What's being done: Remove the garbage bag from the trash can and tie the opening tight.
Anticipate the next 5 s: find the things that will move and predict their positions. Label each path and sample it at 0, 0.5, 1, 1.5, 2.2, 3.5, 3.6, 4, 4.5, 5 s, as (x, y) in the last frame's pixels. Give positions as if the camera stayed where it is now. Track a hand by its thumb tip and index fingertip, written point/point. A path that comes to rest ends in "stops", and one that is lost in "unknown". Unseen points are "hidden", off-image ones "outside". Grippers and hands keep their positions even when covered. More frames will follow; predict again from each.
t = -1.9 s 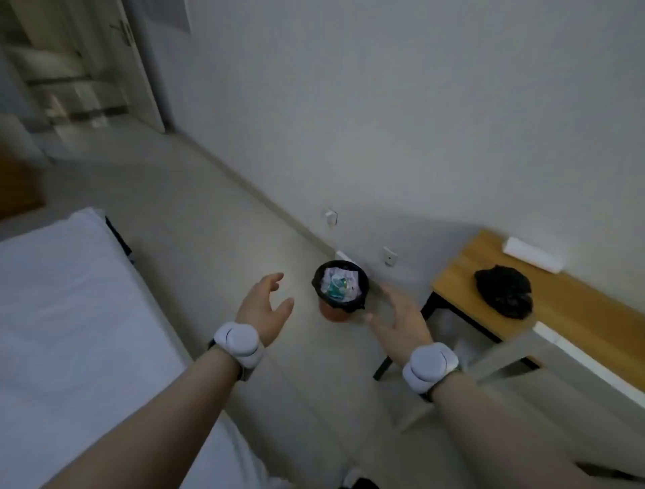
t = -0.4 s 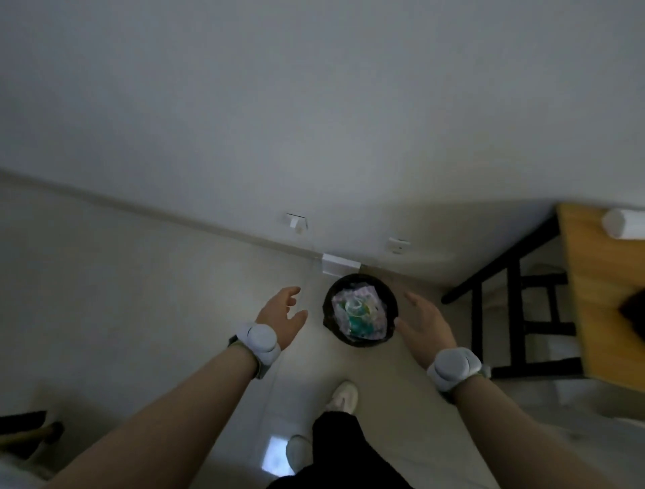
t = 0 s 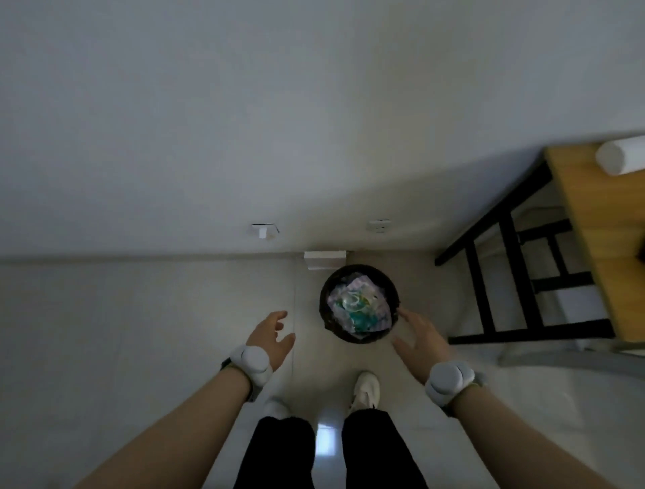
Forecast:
left hand: (294, 333)/(285, 311) (290, 310)/(294, 293) (305, 326)/(311, 317) (330, 325)/(334, 320) (336, 327)/(341, 319) (343, 327)/(343, 323) (341, 329)/(344, 321) (345, 324)/(345, 321) (359, 342)/(369, 326) (372, 340)/(368, 336)
right hand: (393, 335)/(399, 306) (351, 349)/(370, 332) (334, 351)/(344, 341) (338, 335)/(343, 329) (350, 326)/(350, 328) (346, 327)/(347, 329) (350, 324)/(349, 327) (356, 334)/(358, 328) (383, 340)/(384, 335) (395, 331)/(396, 332)

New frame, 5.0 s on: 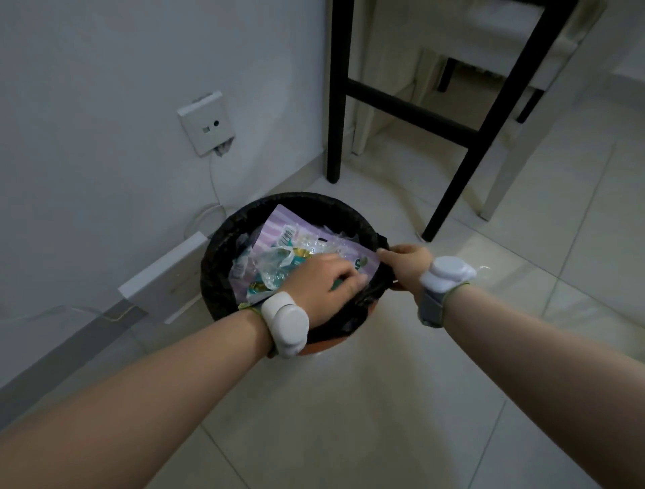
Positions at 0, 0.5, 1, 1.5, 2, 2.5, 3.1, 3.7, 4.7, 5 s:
filled black garbage bag: (289, 260) (320, 286) (323, 288) (315, 304) (302, 293) (308, 290) (301, 285) stops
left hand: (367, 280)/(352, 289) (346, 217)/(351, 190) (369, 208)/(369, 205) (367, 206)/(363, 216) (338, 203)/(334, 181) (328, 192)/(327, 196) (272, 203)/(267, 198) (233, 221)/(223, 211) (220, 288)/(228, 292) (204, 278)/(211, 280)
right hand: (377, 249)/(378, 257) (394, 224)/(389, 222) (402, 240)/(405, 240) (404, 241)/(399, 239) (388, 200)/(383, 202) (385, 205)/(382, 215) (358, 186)/(343, 186) (331, 194)/(337, 201) (345, 197)/(349, 200) (345, 198)/(350, 196)

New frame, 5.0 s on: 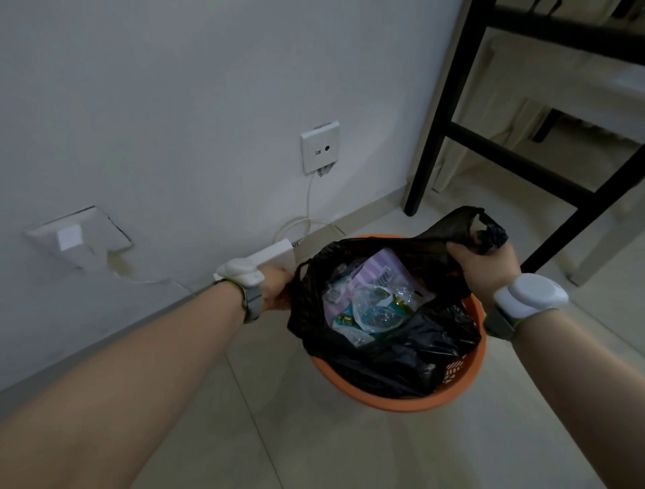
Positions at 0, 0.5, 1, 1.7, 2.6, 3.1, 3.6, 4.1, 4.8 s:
filled black garbage bag: (383, 313) (392, 307) (405, 295) (405, 303) (387, 309) (379, 318) (372, 314) (368, 313) (387, 321)
left hand: (292, 282)/(299, 286) (326, 239)/(321, 254) (382, 130)/(408, 121) (409, 214)/(403, 236) (398, 199)/(410, 207) (422, 207)/(415, 247) (378, 194)/(391, 222) (395, 211)/(408, 232) (395, 248)/(407, 234)
right hand: (449, 236)/(454, 235) (466, 219)/(463, 232) (466, 162)/(457, 150) (455, 189)/(462, 122) (426, 182)/(409, 176) (412, 198)/(394, 197) (413, 213)/(416, 225) (391, 240)/(407, 239) (396, 226)/(388, 236)

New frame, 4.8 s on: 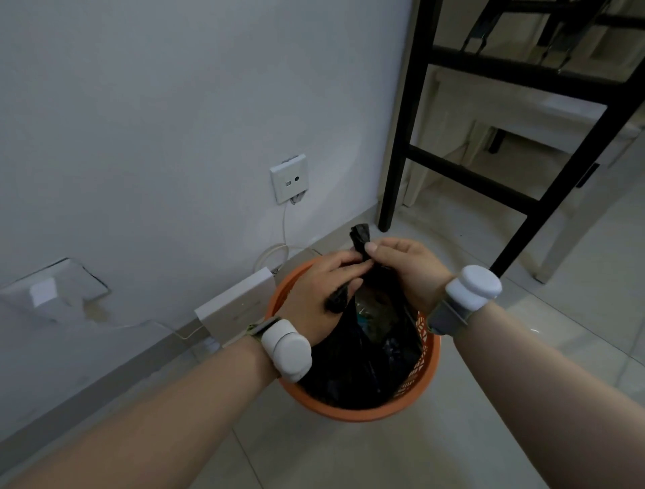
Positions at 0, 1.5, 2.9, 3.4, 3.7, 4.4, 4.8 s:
filled black garbage bag: (361, 343) (346, 340) (355, 353) (348, 348) (347, 349) (349, 351) (351, 357)
left hand: (361, 273)/(372, 258) (313, 295)/(316, 309) (368, 284)/(362, 299) (344, 271)/(355, 291) (339, 269)/(344, 287) (344, 292)/(338, 285) (341, 302)/(339, 298)
right hand: (361, 252)/(356, 261) (374, 285)/(379, 287) (352, 243)/(347, 226) (361, 277)/(359, 282) (360, 285)/(358, 278) (350, 293)/(353, 289) (353, 292)/(344, 293)

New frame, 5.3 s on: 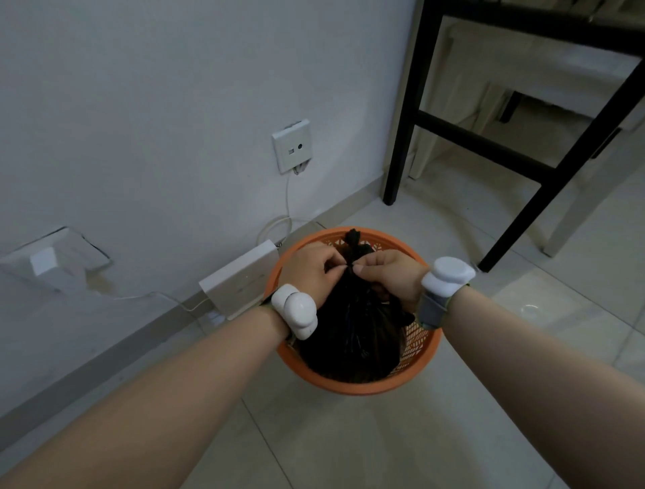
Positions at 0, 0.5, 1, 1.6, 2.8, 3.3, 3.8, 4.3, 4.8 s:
left hand: (344, 266)/(342, 266) (354, 269)/(345, 266) (323, 278)/(315, 282) (342, 263)/(341, 274) (341, 247)/(347, 263) (334, 246)/(343, 268) (346, 272)/(340, 262) (346, 270)/(341, 269) (341, 274)/(339, 266)
right hand: (353, 269)/(354, 277) (356, 270)/(354, 274) (378, 275)/(380, 277) (379, 261)/(382, 269) (351, 269)/(352, 261) (347, 275)/(350, 266) (351, 262)/(353, 260) (354, 267)/(343, 269) (350, 267)/(343, 264)

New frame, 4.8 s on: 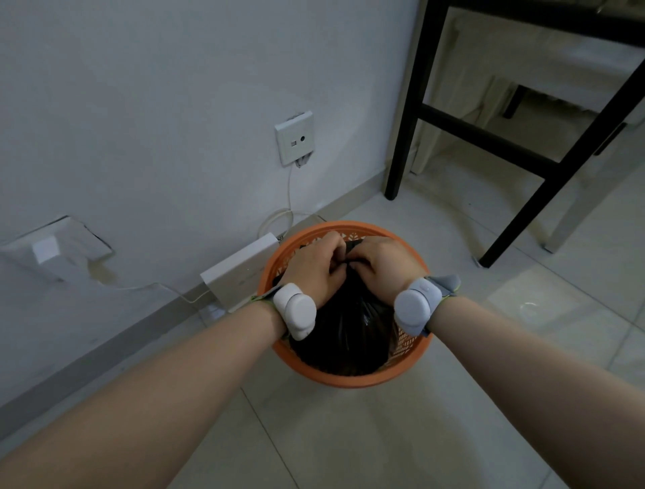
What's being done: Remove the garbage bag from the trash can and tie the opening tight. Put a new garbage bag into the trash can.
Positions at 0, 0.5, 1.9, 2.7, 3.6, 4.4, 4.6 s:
filled black garbage bag: (346, 319) (343, 315) (349, 309) (380, 267) (133, 299) (199, 353) (205, 323)
left hand: (343, 266)/(341, 258) (342, 262)/(346, 252) (356, 287)/(345, 258) (345, 221)/(335, 215) (131, 204)/(123, 196) (216, 306)/(210, 276) (237, 264)/(233, 230)
right hand: (353, 259)/(346, 256) (352, 259)/(346, 261) (382, 264)/(374, 244) (439, 269)/(428, 250) (245, 291)/(251, 227) (257, 324)/(249, 271) (287, 285)/(282, 232)

